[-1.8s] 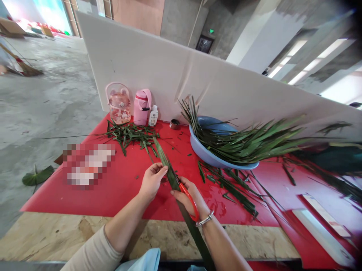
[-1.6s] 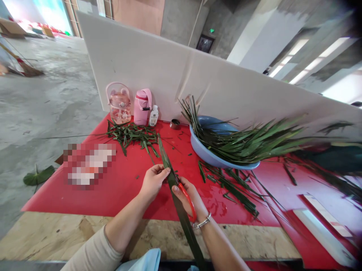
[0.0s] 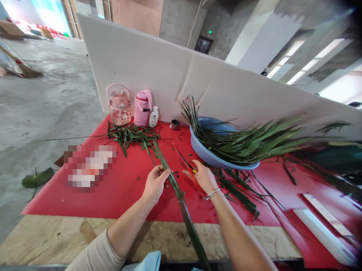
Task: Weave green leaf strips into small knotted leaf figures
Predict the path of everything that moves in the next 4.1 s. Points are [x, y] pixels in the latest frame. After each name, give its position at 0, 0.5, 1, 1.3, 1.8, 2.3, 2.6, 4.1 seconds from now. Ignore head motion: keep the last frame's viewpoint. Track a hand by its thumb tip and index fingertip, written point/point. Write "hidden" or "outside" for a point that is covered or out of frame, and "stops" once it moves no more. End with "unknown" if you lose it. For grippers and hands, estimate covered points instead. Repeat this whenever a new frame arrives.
long green leaf strip: [179, 194] [177, 192] [175, 183] [185, 194] [178, 181] [172, 177] [175, 173] [170, 167]
red and yellow handled scissors: [189, 167] [196, 178] [200, 180] [200, 180] [200, 180] [195, 180] [209, 190] [197, 230]
left hand: [171, 169]/[167, 172] [168, 165]/[163, 171] [168, 165]/[162, 166] [184, 180]/[178, 176] [184, 184]/[177, 176] [174, 177]/[172, 176] [179, 188]/[179, 177] [180, 178]/[176, 179]
right hand: [184, 171]/[191, 163] [200, 186]/[202, 171] [188, 209]/[185, 205] [182, 188]/[179, 191] [194, 176]/[193, 170] [204, 192]/[202, 174] [206, 191]/[206, 185] [194, 224]/[187, 218]

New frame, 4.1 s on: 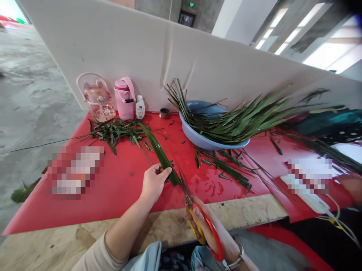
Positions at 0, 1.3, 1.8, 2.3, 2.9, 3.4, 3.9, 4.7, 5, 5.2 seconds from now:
long green leaf strip: [162, 158] [161, 156] [162, 156] [165, 158] [171, 161] [175, 166] [182, 173] [176, 173] [182, 182] [185, 186]
red and yellow handled scissors: [196, 212] [194, 212] [194, 212] [194, 212] [195, 212] [195, 209] [194, 204] [193, 196] stops
left hand: [173, 167]/[170, 169] [171, 169]/[168, 172] [173, 169]/[171, 173] [176, 172]/[173, 174] [181, 177]/[179, 174] [184, 181]/[177, 168] [190, 188]/[183, 171] [179, 174]/[177, 174] [188, 186]/[182, 183] [193, 192]/[186, 185]

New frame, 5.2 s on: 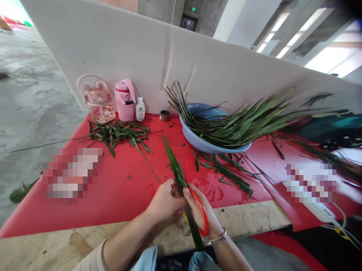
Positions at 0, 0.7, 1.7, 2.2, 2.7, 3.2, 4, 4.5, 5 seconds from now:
long green leaf strip: [183, 191] [179, 193] [175, 194] [174, 193] [175, 196] [175, 196] [176, 200] [169, 190] [167, 185]
red and yellow handled scissors: [194, 200] [192, 205] [187, 205] [187, 203] [184, 195] [182, 189] [179, 174] hidden hidden
left hand: [192, 198]/[185, 190] [177, 175]/[172, 173] [172, 171]/[167, 176] [172, 172]/[166, 178] [172, 173]/[166, 178] [165, 166]/[164, 171] [170, 170]/[165, 177] [166, 168]/[162, 173] [161, 165]/[157, 170]
right hand: [184, 187]/[178, 187] [178, 198]/[174, 194] [175, 196]/[173, 185] [180, 195]/[172, 183] [174, 186]/[169, 179] [170, 188]/[167, 181] [176, 168]/[171, 170] unknown

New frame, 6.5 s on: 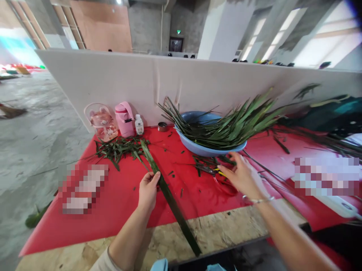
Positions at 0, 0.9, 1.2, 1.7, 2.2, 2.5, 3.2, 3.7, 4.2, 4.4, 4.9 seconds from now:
long green leaf strip: [166, 192] [170, 192] [168, 194] [169, 193] [167, 195] [170, 199] [173, 196] [171, 194] [170, 199] [174, 200] [170, 203]
left hand: [160, 172]/[156, 178] [167, 182]/[167, 176] [163, 183]/[164, 177] [164, 180]/[165, 176] [160, 177]/[160, 175] [162, 177]/[163, 175] [167, 181]/[166, 182] [167, 182]/[169, 179] [165, 182]/[169, 181] [167, 183]/[170, 180] [164, 183]/[167, 179]
right hand: [214, 168]/[218, 160] [169, 184]/[172, 189] [166, 184]/[170, 190] [165, 183]/[166, 187] [164, 187]/[167, 191] [166, 192]/[169, 196] [166, 186]/[167, 192] [168, 177]/[169, 182] [166, 179]/[169, 183] [167, 180]/[170, 184] [166, 183]/[167, 187]

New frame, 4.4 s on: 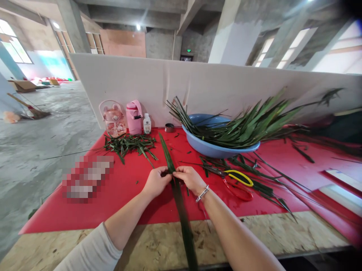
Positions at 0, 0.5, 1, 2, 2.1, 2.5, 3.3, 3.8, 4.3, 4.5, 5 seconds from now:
long green leaf strip: [178, 196] [175, 198] [179, 197] [182, 197] [184, 196] [184, 196] [171, 192] [175, 190] [171, 191] [171, 192] [170, 188]
left hand: [172, 176]/[175, 174] [169, 176]/[172, 172] [167, 169]/[167, 169] [137, 153]/[144, 152] [133, 152]/[144, 152] [179, 182]/[176, 183] [168, 180]/[168, 179] [169, 176]/[168, 174] [167, 172]/[166, 168] [167, 176]/[166, 170] [167, 175]/[166, 168]
right hand: [172, 174]/[175, 179] [171, 176]/[172, 180] [168, 175]/[169, 177] [181, 198]/[181, 199] [179, 196]/[180, 196] [171, 171]/[174, 176] [171, 181]/[172, 186] [170, 177]/[170, 182] [165, 177]/[167, 181] [164, 178]/[167, 182] [167, 174]/[169, 181]

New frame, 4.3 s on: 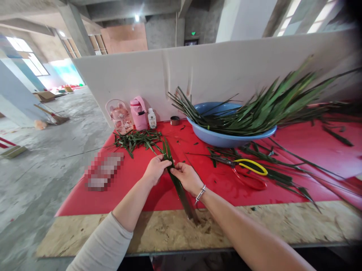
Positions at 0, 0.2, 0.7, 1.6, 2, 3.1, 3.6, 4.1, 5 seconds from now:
long green leaf strip: [177, 181] [177, 182] [176, 178] [171, 185] [173, 185] [170, 183] [173, 174] [179, 172] [175, 172]
left hand: [172, 164]/[172, 160] [172, 168]/[171, 161] [173, 167]/[171, 160] [168, 162]/[168, 161] [168, 162]/[167, 160] [162, 141]/[160, 139] [161, 101]/[158, 98] [168, 130]/[163, 134] [176, 163]/[173, 169]
right hand: [170, 169]/[173, 172] [170, 170]/[173, 173] [172, 166]/[175, 172] [170, 179]/[171, 177] [171, 174]/[172, 179] [171, 179]/[173, 182] [173, 173]/[178, 178] [178, 159]/[179, 165] [175, 165]/[175, 164]

